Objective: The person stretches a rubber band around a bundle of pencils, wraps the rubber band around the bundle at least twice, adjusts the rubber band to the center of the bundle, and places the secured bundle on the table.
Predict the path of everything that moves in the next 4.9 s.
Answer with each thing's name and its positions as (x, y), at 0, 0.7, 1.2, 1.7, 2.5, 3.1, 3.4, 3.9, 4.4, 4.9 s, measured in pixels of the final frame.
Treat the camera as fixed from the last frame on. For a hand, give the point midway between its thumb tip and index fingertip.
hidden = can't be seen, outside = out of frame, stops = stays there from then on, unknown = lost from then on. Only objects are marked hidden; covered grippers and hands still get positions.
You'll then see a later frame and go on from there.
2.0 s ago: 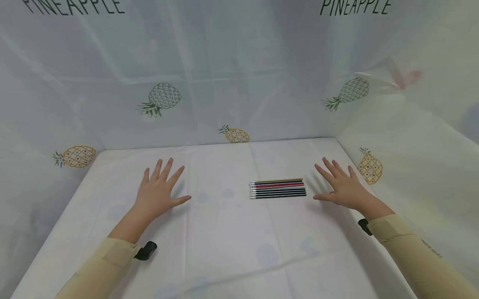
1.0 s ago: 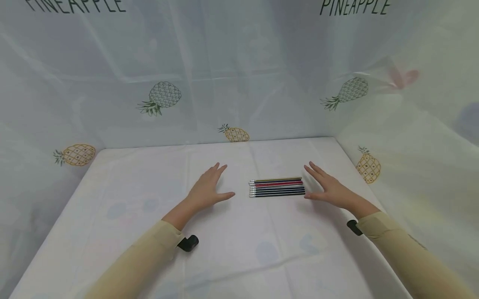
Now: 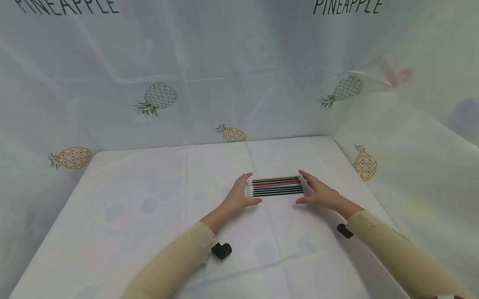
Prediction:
bundle of pencils: (275, 186) (275, 186) (276, 187) (276, 188) (276, 188) (276, 189) (276, 191) (276, 193) (276, 194) (276, 200)
left hand: (258, 188) (262, 185) (264, 187) (267, 190) (262, 189) (261, 191) (261, 193) (261, 197) (262, 200) (258, 207)
right hand: (301, 188) (297, 187) (299, 190) (296, 194) (298, 189) (295, 191) (296, 193) (297, 196) (298, 197) (298, 203)

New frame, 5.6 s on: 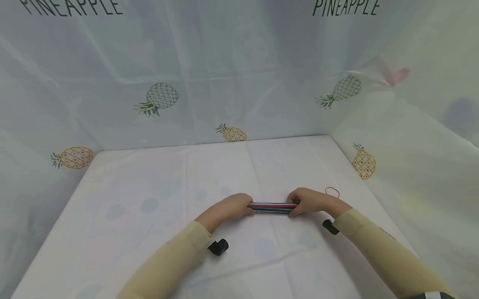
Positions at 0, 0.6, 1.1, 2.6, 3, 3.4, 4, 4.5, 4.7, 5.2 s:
bundle of pencils: (271, 208) (265, 201) (256, 203) (247, 176) (244, 172) (242, 171) (243, 170) (243, 171) stops
left hand: (253, 215) (245, 210) (237, 217) (235, 176) (231, 173) (227, 171) (225, 165) (227, 163) (230, 166) (233, 176)
right hand: (294, 215) (287, 214) (279, 213) (266, 177) (268, 164) (267, 160) (269, 161) (270, 162) (271, 162) (267, 166)

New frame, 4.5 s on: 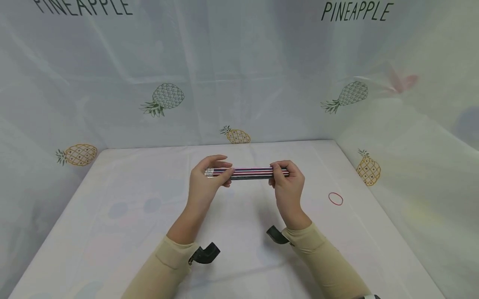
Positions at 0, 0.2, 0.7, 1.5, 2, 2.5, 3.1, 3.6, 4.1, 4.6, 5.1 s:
bundle of pencils: (248, 174) (248, 174) (247, 177) (237, 183) (227, 188) (223, 189) (222, 181) (225, 181) (228, 181) (229, 180) (232, 181)
red rubber band: (335, 199) (335, 199) (335, 199) (335, 199) (335, 199) (335, 199) (334, 196) (334, 197) (327, 197) (319, 194) (305, 186)
left hand: (231, 166) (234, 169) (237, 178) (227, 184) (216, 189) (210, 189) (210, 184) (212, 183) (215, 182) (216, 181) (219, 182)
right hand: (275, 166) (275, 166) (271, 169) (288, 188) (320, 196) (337, 202) (339, 205) (339, 206) (338, 202) (327, 197) (307, 193)

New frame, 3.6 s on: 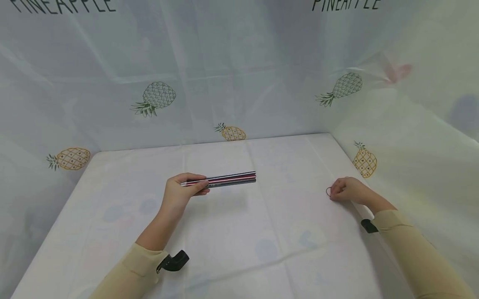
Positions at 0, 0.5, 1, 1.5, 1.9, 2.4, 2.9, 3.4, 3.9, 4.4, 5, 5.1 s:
bundle of pencils: (219, 180) (223, 180) (224, 178) (227, 180) (230, 181) (235, 184) (242, 185) (239, 179) (235, 176) (241, 180) stops
red rubber band: (330, 192) (322, 192) (314, 189) (299, 182) (292, 180) (288, 182) (272, 183) (269, 178) stops
left hand: (206, 182) (209, 181) (210, 180) (214, 181) (216, 182) (222, 185) (228, 186) (223, 180) (221, 176) (227, 181) stops
right hand: (336, 201) (335, 197) (323, 191) (304, 188) (296, 187) (280, 185) (265, 184) (264, 182) (264, 186) (266, 184) (275, 185) (271, 185)

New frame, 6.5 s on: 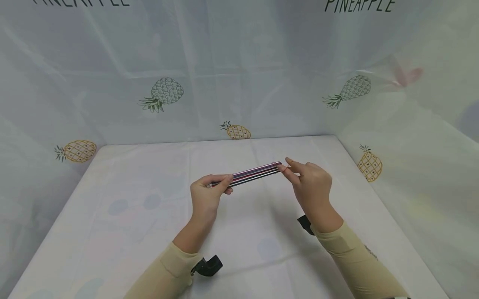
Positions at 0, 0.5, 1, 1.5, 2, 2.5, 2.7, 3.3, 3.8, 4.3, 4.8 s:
bundle of pencils: (246, 176) (244, 177) (243, 179) (244, 182) (243, 183) (241, 185) (241, 185) (243, 184) (243, 184) (244, 185) (248, 188)
red rubber band: (284, 169) (282, 170) (279, 175) (277, 179) (275, 181) (275, 182) (275, 184) (274, 180) (274, 180) (274, 180) (271, 186)
left hand: (232, 178) (229, 178) (229, 179) (230, 180) (228, 183) (225, 187) (226, 188) (228, 187) (228, 188) (230, 187) (233, 184)
right hand: (284, 164) (279, 169) (279, 175) (279, 178) (279, 183) (281, 186) (279, 187) (274, 184) (273, 184) (273, 184) (264, 191)

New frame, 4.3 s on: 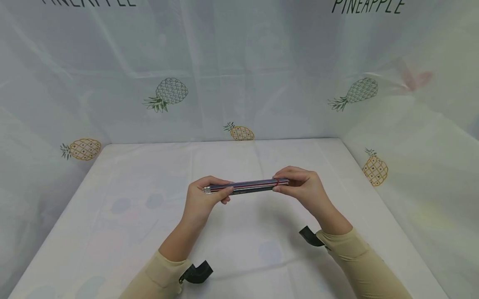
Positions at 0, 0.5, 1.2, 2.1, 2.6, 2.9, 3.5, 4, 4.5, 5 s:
bundle of pencils: (246, 187) (250, 190) (250, 192) (245, 192) (248, 195) stops
red rubber band: (277, 183) (274, 189) (273, 190) (267, 192) (266, 193) (266, 195) (264, 195) (262, 197) stops
left hand: (232, 189) (236, 186) (233, 187) (230, 188) (236, 191) (238, 194) (236, 194) (240, 195) stops
right hand: (276, 187) (267, 194) (267, 193) (268, 194) (262, 197) (261, 198) (265, 199) (260, 201) stops

